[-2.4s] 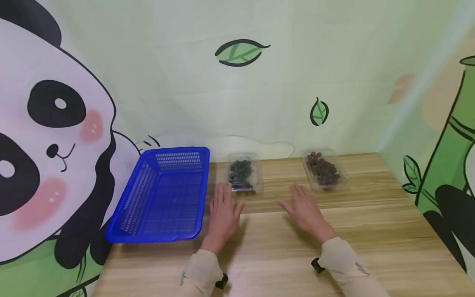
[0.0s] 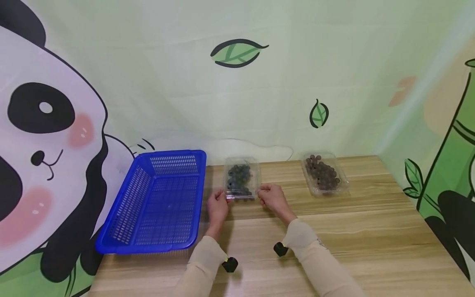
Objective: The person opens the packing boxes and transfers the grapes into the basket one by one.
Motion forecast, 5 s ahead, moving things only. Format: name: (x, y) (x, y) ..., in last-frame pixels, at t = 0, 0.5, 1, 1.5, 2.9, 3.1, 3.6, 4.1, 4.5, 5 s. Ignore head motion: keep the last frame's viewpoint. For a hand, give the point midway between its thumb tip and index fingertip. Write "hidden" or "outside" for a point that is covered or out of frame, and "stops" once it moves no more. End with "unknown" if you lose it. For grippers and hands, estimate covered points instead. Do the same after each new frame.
clear plastic clamshell box of dark green grapes: (242, 179) (243, 183) (246, 187) (247, 191) (253, 205) (254, 208) (255, 213) (256, 219) (256, 224) (257, 233)
left hand: (223, 190) (226, 194) (228, 197) (231, 204) (235, 216) (235, 219) (235, 225) (236, 230) (236, 234) (236, 242)
right hand: (254, 187) (257, 193) (260, 197) (262, 199) (269, 215) (269, 216) (270, 222) (272, 230) (273, 235) (273, 244)

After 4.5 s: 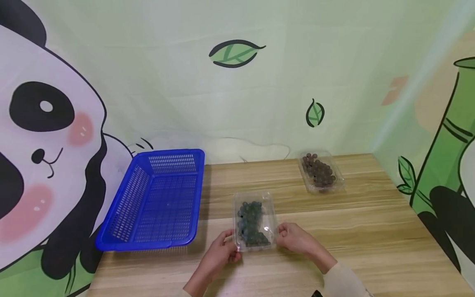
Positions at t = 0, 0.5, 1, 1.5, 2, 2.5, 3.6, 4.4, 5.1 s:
clear plastic clamshell box of dark green grapes: (254, 221) (255, 230) (254, 234) (254, 234) (256, 234) (256, 234) (259, 236) stops
left hand: (234, 231) (234, 239) (235, 244) (234, 246) (232, 248) (232, 244) (231, 237) (230, 235) (228, 231)
right hand: (270, 232) (271, 240) (272, 245) (272, 246) (272, 247) (271, 249) (281, 220) (279, 212) (281, 218)

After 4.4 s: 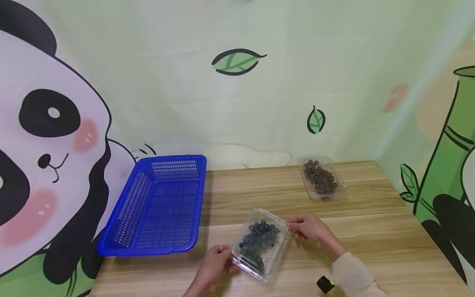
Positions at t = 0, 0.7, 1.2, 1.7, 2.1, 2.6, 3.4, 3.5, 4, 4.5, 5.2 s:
left hand: (231, 242) (229, 237) (228, 232) (228, 226) (230, 223) (232, 219) (233, 215) (233, 215) (234, 214) (231, 218) (233, 243)
right hand: (280, 219) (283, 225) (284, 230) (286, 234) (286, 236) (286, 239) (286, 244) stops

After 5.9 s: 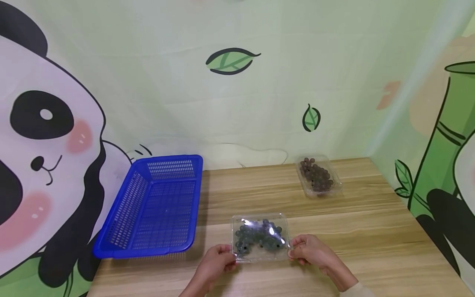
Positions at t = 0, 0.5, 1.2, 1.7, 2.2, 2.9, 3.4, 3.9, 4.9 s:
right hand: (282, 243) (282, 244) (285, 239) (278, 234) (261, 235) (242, 239) (233, 242) stops

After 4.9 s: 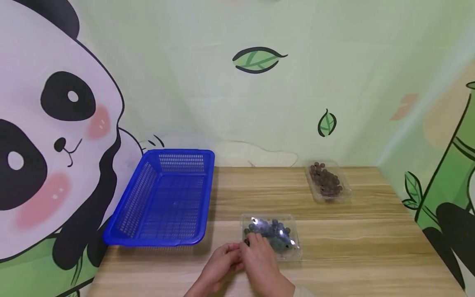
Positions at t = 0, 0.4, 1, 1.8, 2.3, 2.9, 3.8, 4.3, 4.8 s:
right hand: (241, 241) (241, 241) (240, 244) (242, 244) (242, 245) (243, 244) (238, 241) (242, 236) (256, 232)

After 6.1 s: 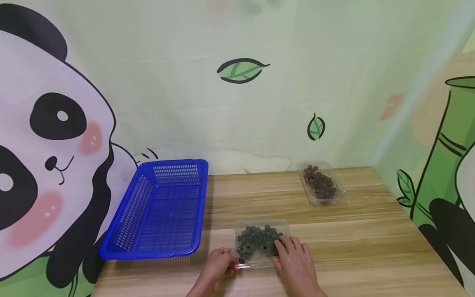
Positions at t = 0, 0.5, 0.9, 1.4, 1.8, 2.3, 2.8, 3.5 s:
right hand: (269, 241) (270, 241) (271, 241) (271, 242) (272, 242) (276, 243) (278, 240) (279, 225)

